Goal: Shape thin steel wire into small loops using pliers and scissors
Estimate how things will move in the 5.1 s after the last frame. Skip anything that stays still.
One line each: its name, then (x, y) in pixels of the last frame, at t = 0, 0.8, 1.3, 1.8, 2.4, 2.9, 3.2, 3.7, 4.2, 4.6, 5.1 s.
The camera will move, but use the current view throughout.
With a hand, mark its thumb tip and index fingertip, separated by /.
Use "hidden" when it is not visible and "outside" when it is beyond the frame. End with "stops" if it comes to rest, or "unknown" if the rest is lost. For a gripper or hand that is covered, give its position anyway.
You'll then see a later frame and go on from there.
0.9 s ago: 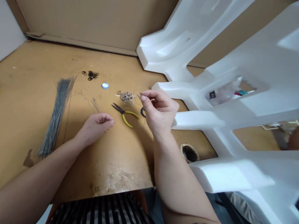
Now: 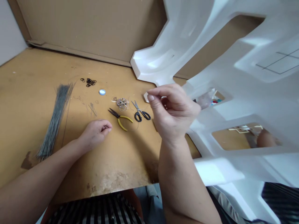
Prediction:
short thin steel wire: hidden hidden hidden hidden (95, 103) (104, 90) (105, 91) (107, 87) (106, 108) (103, 111) (100, 106)
long thin golden strand: (147, 93) (161, 107) (146, 112) (122, 106) (143, 124) (144, 124) (144, 123) (144, 124) (141, 125) (106, 112) (103, 107)
left hand: (110, 130)/(112, 130) (136, 171)/(133, 175) (140, 164)/(138, 162) (106, 121)/(110, 122) (91, 103)/(94, 104) (102, 91)/(104, 91) (103, 91)/(104, 92) (107, 86)/(105, 88) (106, 106)/(105, 108) (103, 105)/(102, 110) (100, 103)/(98, 107)
right hand: (149, 92)/(146, 95) (164, 107)/(161, 110) (149, 115)/(145, 117) (124, 106)/(120, 108) (115, 117)/(110, 119) (115, 120)/(111, 122) (114, 120)/(110, 123) (114, 121)/(110, 123) (115, 115)/(111, 117) (110, 112)/(106, 115) (105, 107)/(102, 110)

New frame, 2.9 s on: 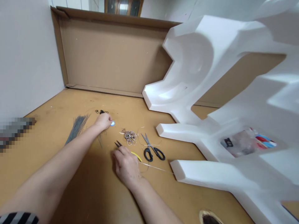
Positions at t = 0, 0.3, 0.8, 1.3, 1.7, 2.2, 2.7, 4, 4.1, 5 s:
short thin steel wire: (112, 121) (113, 122) (114, 120) (109, 141) (104, 145) (102, 140) (104, 143) stops
long thin golden strand: (150, 166) (150, 165) (150, 166) (144, 168) (107, 147) (104, 142) (105, 144) stops
left hand: (110, 123)/(112, 123) (110, 123)/(112, 123) (114, 118)/(112, 121) (110, 139)/(107, 142) (105, 139)/(103, 144) (103, 136)/(101, 140) (104, 140)/(102, 143) stops
right hand: (117, 156)/(113, 157) (117, 156)/(112, 159) (116, 157)/(112, 158) (117, 150)/(113, 152) (110, 147)/(106, 150) (106, 142)/(103, 145) (107, 145)/(103, 147) stops

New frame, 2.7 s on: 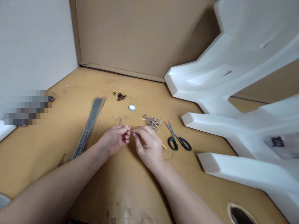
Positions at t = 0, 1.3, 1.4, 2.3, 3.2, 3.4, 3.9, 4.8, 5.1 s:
long thin golden strand: (133, 131) (133, 131) (133, 131) (133, 131) (133, 132) (133, 132) (134, 132) (168, 151) (173, 154)

